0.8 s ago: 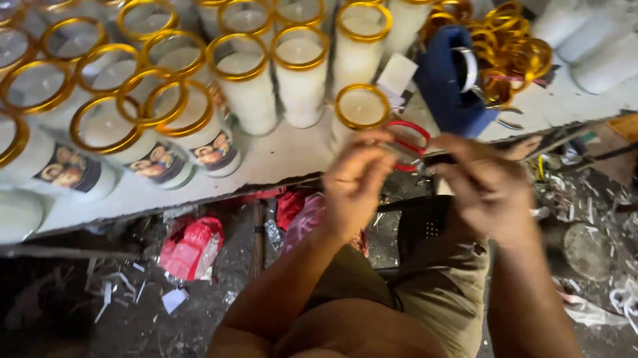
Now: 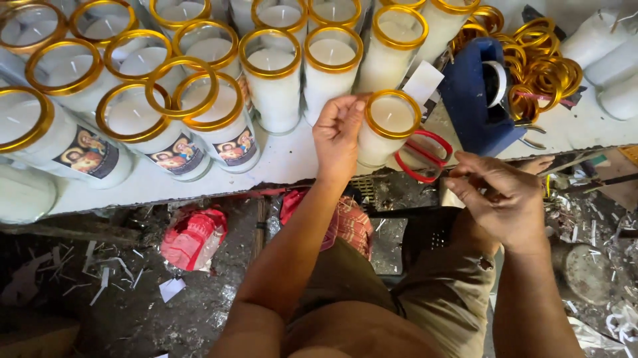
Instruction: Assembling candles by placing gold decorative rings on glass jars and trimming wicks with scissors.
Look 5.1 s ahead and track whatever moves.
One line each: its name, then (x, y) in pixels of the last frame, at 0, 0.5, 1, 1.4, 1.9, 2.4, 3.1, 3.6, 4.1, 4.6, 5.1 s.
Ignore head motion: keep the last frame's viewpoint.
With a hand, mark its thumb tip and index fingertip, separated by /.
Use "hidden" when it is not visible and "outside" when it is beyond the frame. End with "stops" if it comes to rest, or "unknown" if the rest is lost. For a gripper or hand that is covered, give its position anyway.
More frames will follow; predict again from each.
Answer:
glass candle jar with gold ring: (387, 126) (393, 120) (392, 124) (393, 127) (392, 134) (390, 134) (385, 141) (380, 136) (376, 137) (372, 138) (372, 133)
left hand: (361, 106)/(361, 101) (414, 136)/(387, 85) (412, 142)/(392, 88) (406, 167)/(401, 77) (394, 167)/(417, 84) (400, 165)/(413, 91) (399, 197)/(419, 78) (392, 169)/(382, 103) (422, 166)/(376, 98) (389, 171)/(372, 102) (395, 155)/(371, 100)
right hand: (448, 182)/(458, 157) (442, 190)/(451, 163) (458, 147)/(470, 140) (417, 133)/(423, 110) (432, 148)/(429, 150) (401, 157)/(406, 142) (393, 155)/(407, 95) (413, 122)/(410, 112) (414, 114)/(404, 106) (407, 129)/(404, 116) (398, 134)/(405, 109)

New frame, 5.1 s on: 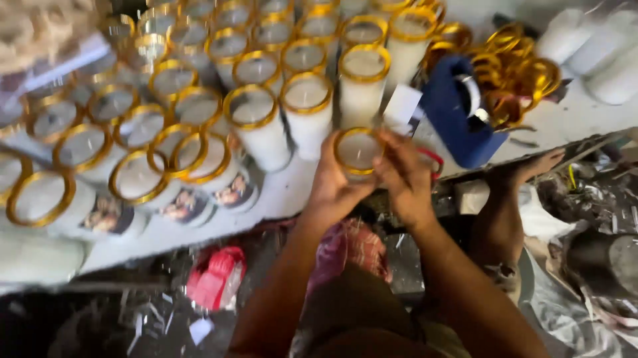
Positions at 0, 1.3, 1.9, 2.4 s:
strip of white tape: hidden (530, 179) (488, 151) (488, 151)
left hand: (379, 177)/(347, 131) (537, 185)/(543, 154) (455, 271)/(462, 239) (355, 287)/(346, 257)
right hand: (378, 158)/(381, 134) (615, 239)/(637, 229) (476, 231)/(484, 218) (424, 258)/(425, 258)

